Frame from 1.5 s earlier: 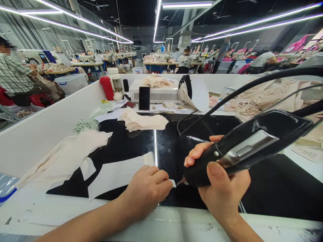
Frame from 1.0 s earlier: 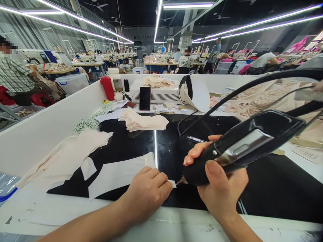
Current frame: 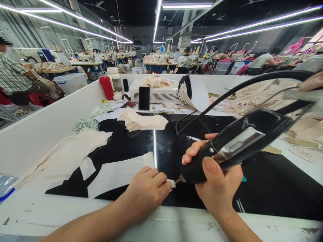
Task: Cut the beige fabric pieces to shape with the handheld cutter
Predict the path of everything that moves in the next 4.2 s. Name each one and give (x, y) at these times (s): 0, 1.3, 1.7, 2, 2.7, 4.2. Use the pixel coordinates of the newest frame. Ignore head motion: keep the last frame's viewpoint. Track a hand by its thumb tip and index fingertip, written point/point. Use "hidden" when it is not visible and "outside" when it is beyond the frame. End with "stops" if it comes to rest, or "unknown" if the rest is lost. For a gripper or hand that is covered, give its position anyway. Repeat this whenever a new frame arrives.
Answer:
black handheld electric cutter: (236, 145) (233, 149) (215, 138) (210, 138) (224, 142) (230, 148)
left hand: (170, 184)/(168, 188) (160, 183)/(161, 185) (161, 182)/(160, 187) (160, 182)/(158, 188) (161, 181)/(161, 186) (161, 181)/(162, 185)
right hand: (200, 152)/(207, 139) (201, 155)/(209, 141) (185, 143)/(195, 132) (183, 146)/(192, 134) (191, 146)/(201, 136) (196, 154)/(204, 141)

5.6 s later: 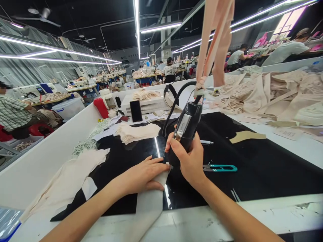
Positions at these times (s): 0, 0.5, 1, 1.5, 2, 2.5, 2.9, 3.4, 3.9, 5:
black handheld electric cutter: (186, 130) (181, 132) (183, 135) (183, 140) (182, 138) (180, 139) (184, 145) (195, 148) (194, 150) (171, 130)
beige fabric piece: (150, 202) (149, 203) (149, 205) (149, 206) (149, 208) (153, 195) (152, 196) (155, 197) (154, 199) (156, 202)
left hand: (164, 192)/(172, 172) (164, 195)/(164, 180) (163, 194)/(165, 180) (162, 195)/(167, 177) (162, 195)/(164, 174) (147, 193)/(156, 199) (150, 175)/(158, 175) (151, 176)/(158, 177) (152, 180)/(158, 177) (153, 183)/(158, 181)
right hand: (168, 138)/(176, 137) (164, 141)/(171, 139) (165, 144)/(170, 141) (163, 150)/(169, 140) (162, 150)/(171, 140) (155, 152)/(167, 143) (162, 157)/(171, 143) (170, 161)/(180, 146) (172, 161)/(180, 146) (153, 139)/(164, 130)

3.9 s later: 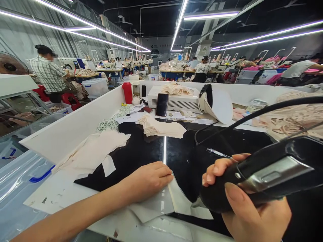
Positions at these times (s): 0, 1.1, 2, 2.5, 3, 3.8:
black handheld electric cutter: (265, 175) (222, 138) (231, 143) (226, 144) (243, 150) (231, 150)
beige fabric piece: (166, 199) (167, 202) (164, 203) (164, 203) (169, 203) (173, 202)
left hand: (167, 179)/(173, 179) (167, 182)/(172, 182) (164, 182)/(172, 183) (164, 182)/(171, 184) (170, 190)/(175, 193) (169, 194)/(177, 194)
right hand: (221, 176)/(233, 161) (192, 141)/(206, 134) (198, 144)/(212, 138) (196, 145)/(208, 139) (207, 149)/(219, 141) (198, 153)/(209, 151)

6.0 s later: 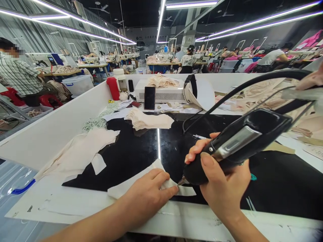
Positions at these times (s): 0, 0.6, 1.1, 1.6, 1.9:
black handheld electric cutter: (236, 144) (229, 139) (224, 136) (232, 120) (228, 116)
beige fabric piece: (149, 174) (149, 174) (153, 172) (156, 183) (152, 185)
left hand: (168, 191)/(177, 189) (169, 190)/(178, 190) (167, 186)/(173, 181) (155, 163)/(153, 164) (158, 163)/(153, 165)
right hand: (198, 150)/(212, 137) (193, 146)/(207, 134) (191, 141)/(205, 130) (212, 158)/(217, 141) (228, 162)/(224, 149)

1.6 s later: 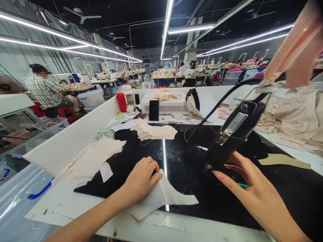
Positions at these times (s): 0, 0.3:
right hand: (216, 170)/(221, 153) (236, 176)/(231, 162)

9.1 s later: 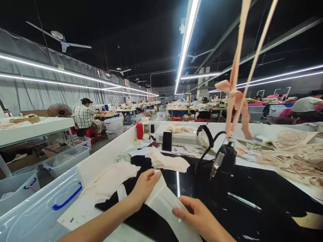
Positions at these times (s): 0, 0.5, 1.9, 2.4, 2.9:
beige fabric piece: (166, 204) (170, 158) hidden hidden hidden
beige fabric piece: hidden hidden (124, 179) (128, 183) (153, 211)
left hand: (164, 170)/(156, 181) (161, 145)/(158, 144) (127, 169)/(126, 166) (137, 175)/(133, 177) (162, 198)/(158, 190)
right hand: (171, 208)/(176, 214) (181, 153)/(183, 151) (163, 205)/(161, 209) (158, 199)/(158, 191) unknown

